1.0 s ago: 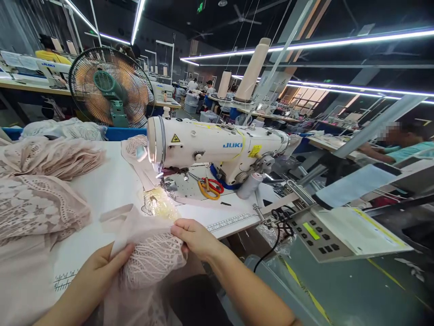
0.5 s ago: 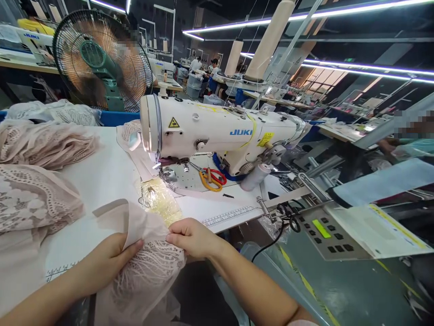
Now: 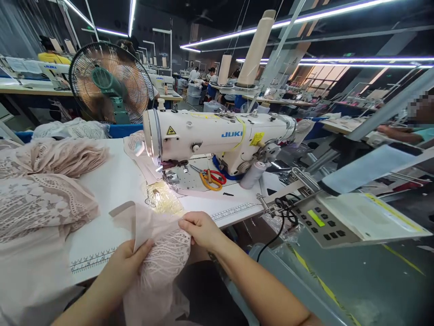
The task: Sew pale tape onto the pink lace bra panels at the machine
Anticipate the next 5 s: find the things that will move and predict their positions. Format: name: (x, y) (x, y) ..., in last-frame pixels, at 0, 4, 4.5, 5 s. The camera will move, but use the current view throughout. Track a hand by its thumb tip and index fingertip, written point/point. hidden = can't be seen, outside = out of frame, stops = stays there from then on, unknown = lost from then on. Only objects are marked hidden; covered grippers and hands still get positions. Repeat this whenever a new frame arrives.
pink lace bra panel: (157, 258) (166, 214) (167, 209) (163, 202)
left hand: (162, 242)/(159, 246) (167, 199)/(171, 196) (168, 201)/(170, 189) (168, 195)/(164, 184)

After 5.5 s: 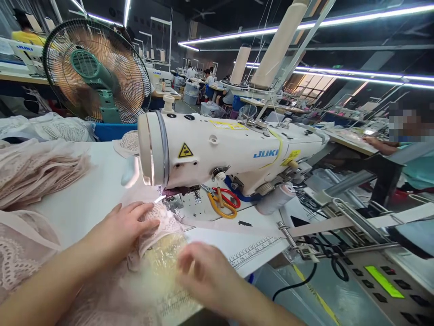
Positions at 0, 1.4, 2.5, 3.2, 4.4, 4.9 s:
pink lace bra panel: (139, 249) (132, 259) (127, 251) (133, 250) (149, 243) (152, 234)
left hand: (135, 228)/(158, 222) (158, 228)/(168, 227) (142, 204)/(156, 204) (147, 213)/(152, 205) (149, 211)/(159, 203) unknown
right hand: (174, 284)/(170, 270) (171, 228)/(172, 231) (175, 241)/(167, 227) (164, 269)/(161, 243) (173, 236)/(170, 231) unknown

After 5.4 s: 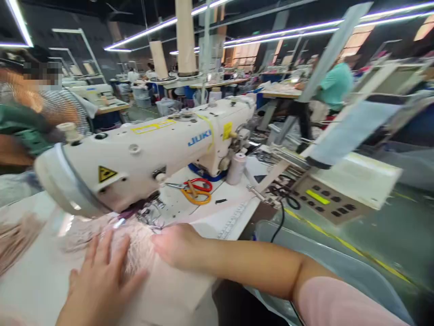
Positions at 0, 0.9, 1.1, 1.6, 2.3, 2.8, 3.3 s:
pink lace bra panel: (136, 254) (139, 269) (138, 270) (124, 256) (114, 239) (108, 232) (105, 224)
left hand: (138, 264)/(128, 238) (119, 240)/(111, 230) (125, 249)/(123, 232) (146, 287)/(156, 266) (146, 277)/(157, 260) (130, 259)/(146, 249) (121, 247)/(138, 237)
right hand: (158, 251)/(158, 248) (153, 252)/(153, 247) (153, 255)/(155, 251) (179, 269)/(179, 269) (165, 259)/(163, 254) (164, 249)/(151, 240) (160, 253)/(145, 232)

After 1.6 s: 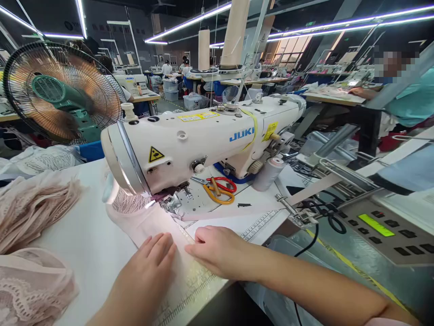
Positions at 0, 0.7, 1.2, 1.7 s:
pink lace bra panel: (149, 231) (142, 214) (138, 207) (135, 199)
left hand: (166, 264)/(175, 248) (166, 255)/(177, 243) (154, 236)/(167, 230) (146, 223)/(160, 218)
right hand: (198, 257)/(196, 257) (185, 245)/(182, 239) (184, 235)/(172, 223) (180, 237)/(168, 215)

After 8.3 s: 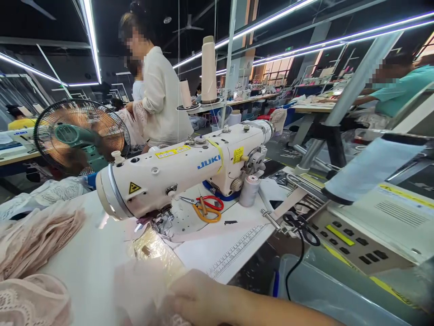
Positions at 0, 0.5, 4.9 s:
pink lace bra panel: (146, 294) outside (155, 283)
right hand: (170, 307)/(183, 309) (187, 311)/(194, 323) outside

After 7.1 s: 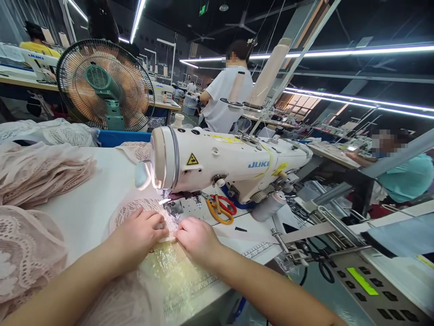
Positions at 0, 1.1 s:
pink lace bra panel: (132, 267) (123, 261)
left hand: (148, 240)/(167, 237) (150, 217)/(163, 217)
right hand: (179, 236)/(181, 241) (177, 227)/(174, 226)

